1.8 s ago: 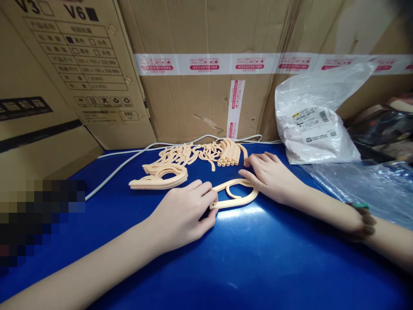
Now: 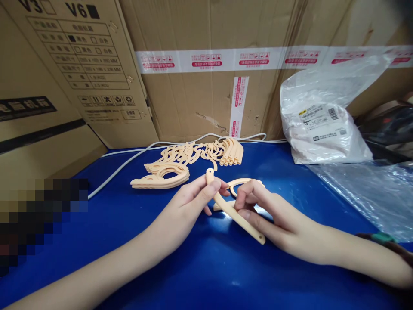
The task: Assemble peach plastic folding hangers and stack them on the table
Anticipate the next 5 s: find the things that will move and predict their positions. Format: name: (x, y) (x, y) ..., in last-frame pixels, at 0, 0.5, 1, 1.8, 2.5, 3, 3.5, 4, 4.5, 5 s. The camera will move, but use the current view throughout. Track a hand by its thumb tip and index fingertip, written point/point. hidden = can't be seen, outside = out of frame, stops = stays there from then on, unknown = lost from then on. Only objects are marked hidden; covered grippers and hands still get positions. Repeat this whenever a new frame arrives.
long curved peach hanger arm: (232, 212) (212, 206) (231, 203) (258, 150) (244, 150) stops
small peach hook piece: hidden hidden hidden hidden hidden hidden hidden hidden (211, 162) (219, 212)
left hand: (221, 181)/(229, 192) (206, 170)/(211, 193) (220, 180)/(225, 186) (221, 205)/(229, 199) (218, 204)/(226, 201) (218, 203)/(224, 203) (217, 203)/(221, 204) (215, 203)/(219, 205) (215, 198)/(226, 189) (230, 216)/(221, 205)
right hand: (246, 212)/(241, 213) (240, 205)/(232, 205) (237, 201)/(238, 223) (255, 153)/(253, 146) (242, 154)/(242, 146) (222, 150)/(220, 147) (198, 141)/(198, 143) (197, 143)/(196, 145) (217, 147)/(222, 145) (223, 210)/(230, 218)

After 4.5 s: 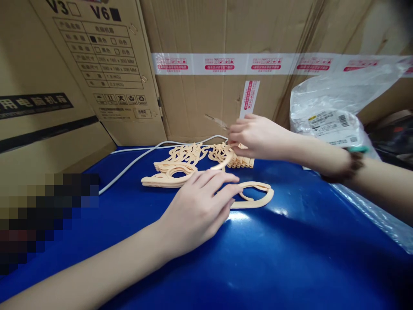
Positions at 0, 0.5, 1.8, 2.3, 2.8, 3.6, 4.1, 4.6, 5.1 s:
partly assembled peach folding hanger: (248, 195) (253, 191) (257, 195) (259, 193) (261, 187) (262, 185) (261, 186) (261, 187) (259, 189)
small peach hook piece: (223, 163) (236, 213) (226, 194) (227, 192) (230, 193) (234, 201) (232, 207) stops
left hand: (232, 199)/(242, 190) (247, 217)/(236, 206) (230, 198)/(220, 205) (230, 196)/(221, 205) (231, 195)/(222, 208) (233, 202)/(225, 214) (239, 216)/(224, 215) (236, 211)/(221, 212) (238, 212)/(219, 211)
right hand: (230, 148)/(234, 147) (241, 211)/(247, 219) (252, 222)/(252, 223) (257, 214)/(257, 219) (252, 211)/(244, 206) (254, 211)/(242, 204) (256, 216)/(242, 207) (254, 213)/(241, 206) (252, 215)/(247, 216)

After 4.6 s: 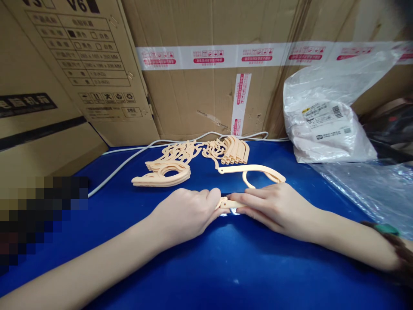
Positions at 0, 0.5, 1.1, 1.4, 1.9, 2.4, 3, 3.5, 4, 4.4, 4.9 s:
partly assembled peach folding hanger: (250, 183) (248, 186) (247, 187) (249, 183) (248, 184) (246, 189) (245, 191) (245, 189) stops
right hand: (241, 210)/(231, 204) (239, 212)/(237, 213) (241, 214)/(232, 212) (241, 212)/(232, 206) (241, 211)/(230, 206) (240, 215)/(229, 214) (240, 215)/(231, 217) (240, 214)/(228, 210) (240, 213)/(226, 206) stops

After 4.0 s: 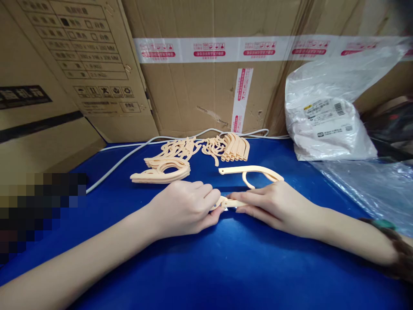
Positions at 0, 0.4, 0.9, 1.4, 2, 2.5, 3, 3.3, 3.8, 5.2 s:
partly assembled peach folding hanger: (249, 183) (249, 184) (248, 184) (247, 186) (245, 186) (246, 179) (243, 183) (239, 187) (239, 188) (246, 187)
small peach hook piece: (219, 202) (217, 204) (217, 206) (216, 210) (216, 213) (212, 202) (208, 196) (207, 197) (211, 199) (215, 177)
left hand: (223, 205)/(205, 208) (221, 204)/(204, 210) (221, 205)/(205, 210) (220, 210)/(205, 214) (216, 215)/(206, 219) (216, 200)/(203, 207) (210, 194)/(198, 203) (210, 194)/(199, 203) (210, 204)/(201, 206) (210, 213)/(219, 215)
right hand: (241, 210)/(227, 202) (240, 211)/(225, 202) (240, 210)/(226, 203) (242, 212)/(228, 205) (243, 214)/(229, 209) (241, 204)/(236, 195) (252, 179)/(248, 182) (248, 180)/(242, 184) (246, 182)/(246, 189) (248, 179)/(242, 178)

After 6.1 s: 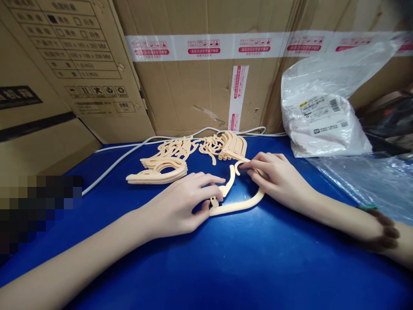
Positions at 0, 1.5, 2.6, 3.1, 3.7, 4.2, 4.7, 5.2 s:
partly assembled peach folding hanger: (244, 185) (241, 184) (235, 197) (220, 210) (213, 211) (209, 206) (208, 203) (207, 204)
small peach hook piece: (226, 186) (234, 194) (222, 189) (215, 191) (215, 191) (214, 186) (214, 183) (212, 182)
left hand: (204, 203)/(221, 208) (212, 208)/(226, 201) (213, 189)/(213, 182) (217, 200)/(218, 183) (216, 197)/(222, 185) (209, 190)/(217, 185) (202, 189)/(215, 188) (195, 193)/(213, 189)
right hand: (250, 171)/(240, 171) (248, 174)/(240, 169) (239, 200)/(235, 201) (236, 225)/(228, 216) (237, 217)/(230, 209) (235, 207)/(232, 204) (209, 142)/(212, 146) (206, 159)/(215, 155)

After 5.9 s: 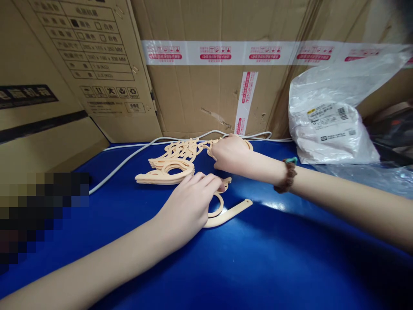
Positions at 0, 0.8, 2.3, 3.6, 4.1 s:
partly assembled peach folding hanger: (218, 207) (221, 207) (229, 207) (230, 198) (229, 197)
small peach hook piece: hidden (241, 183) (246, 182) (252, 186) (249, 186)
left hand: (211, 192)/(223, 193) (234, 193)/(235, 192) (247, 217)/(244, 198) (236, 204)/(234, 207) (236, 203)/(232, 205)
right hand: (217, 158)/(217, 157) (261, 179)/(261, 180) (250, 188)/(251, 194) (254, 191)/(259, 198) (253, 188)/(250, 193)

